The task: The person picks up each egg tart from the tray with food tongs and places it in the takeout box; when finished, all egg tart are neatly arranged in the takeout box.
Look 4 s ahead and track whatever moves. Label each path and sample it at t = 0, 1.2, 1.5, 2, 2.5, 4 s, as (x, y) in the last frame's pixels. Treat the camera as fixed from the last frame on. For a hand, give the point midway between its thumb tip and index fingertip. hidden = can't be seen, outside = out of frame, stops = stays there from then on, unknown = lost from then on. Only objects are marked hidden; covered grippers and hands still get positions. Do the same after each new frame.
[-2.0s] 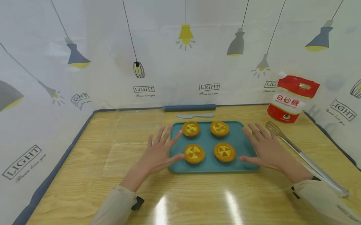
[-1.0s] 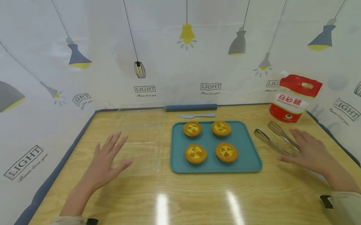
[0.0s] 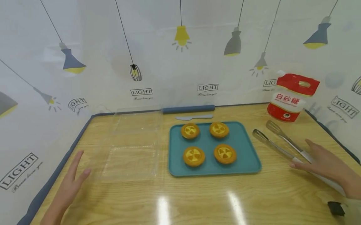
metal food tongs: (293, 154) (292, 153) (291, 151) (298, 144) (274, 152) (261, 163)
left hand: (91, 155) (101, 166) (99, 165) (102, 165) (103, 167) (105, 167)
right hand: (293, 148) (295, 155) (293, 153) (297, 146) (275, 152) (264, 164)

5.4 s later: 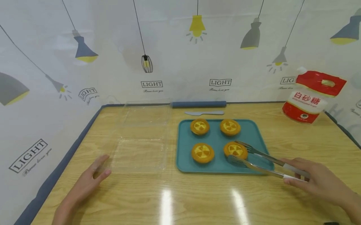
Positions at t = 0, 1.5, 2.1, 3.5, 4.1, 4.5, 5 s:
metal food tongs: (275, 166) (211, 145) (180, 144) (156, 140) (155, 142) (157, 141) (177, 127)
egg tart: (235, 151) (170, 138) (141, 142) (125, 140) stops
right hand: (276, 166) (212, 144) (183, 143) (155, 140) (156, 142) (158, 141) (179, 128)

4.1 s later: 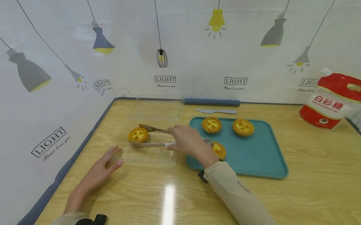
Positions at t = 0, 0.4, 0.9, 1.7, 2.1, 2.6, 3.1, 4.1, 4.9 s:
metal food tongs: (168, 138) (169, 137) (191, 124) (281, 131) (283, 132) (282, 135) (280, 137) (270, 129) (235, 126)
egg tart: (243, 128) (243, 128) (243, 128) (243, 128) (243, 128) (243, 128) (244, 127) (229, 116) (195, 118)
right hand: (168, 138) (171, 137) (193, 125) (275, 132) (279, 133) (279, 135) (277, 136) (266, 130) (231, 126)

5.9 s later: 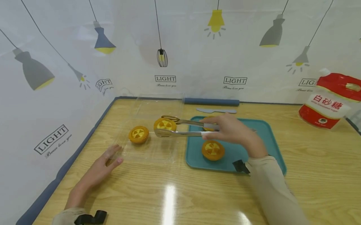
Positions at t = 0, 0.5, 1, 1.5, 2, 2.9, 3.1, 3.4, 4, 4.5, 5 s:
metal food tongs: (201, 129) (192, 131) (189, 133) (186, 134) (188, 134) (203, 125) (215, 122) (232, 122) (248, 128) (249, 129) (246, 131)
egg tart: (165, 126) (159, 130) (159, 133) (157, 134) (160, 135) stops
right hand: (200, 129) (191, 131) (187, 133) (184, 133) (185, 134) (199, 126) (210, 122) (229, 122) (242, 127) (244, 129) (241, 131)

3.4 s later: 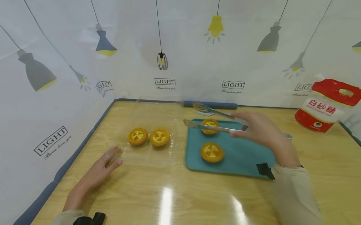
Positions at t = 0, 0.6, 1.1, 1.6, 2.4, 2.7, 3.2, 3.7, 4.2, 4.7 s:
metal food tongs: (231, 124) (247, 130) (247, 132) (244, 134) (245, 134) (245, 134) (245, 133) (244, 133) (241, 133) (233, 135)
egg tart: (210, 127) (210, 127) (210, 127) (210, 127) (210, 127) (210, 128) (210, 126) (207, 125) (201, 124) (191, 129)
right hand: (228, 125) (241, 130) (242, 132) (240, 134) (240, 134) (240, 134) (240, 134) (240, 133) (236, 132) (228, 135)

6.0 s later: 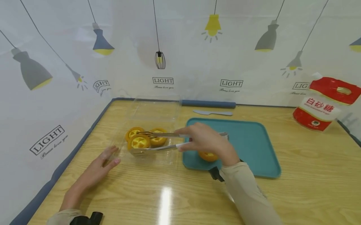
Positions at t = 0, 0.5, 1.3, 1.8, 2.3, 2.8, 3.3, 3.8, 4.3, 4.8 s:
metal food tongs: (178, 141) (171, 142) (169, 144) (170, 143) (174, 143) (178, 137) (185, 132) (242, 140) (256, 148) (256, 149)
right hand: (177, 141) (171, 142) (168, 144) (169, 144) (172, 142) (177, 137) (186, 132) (237, 139) (253, 146) (253, 149)

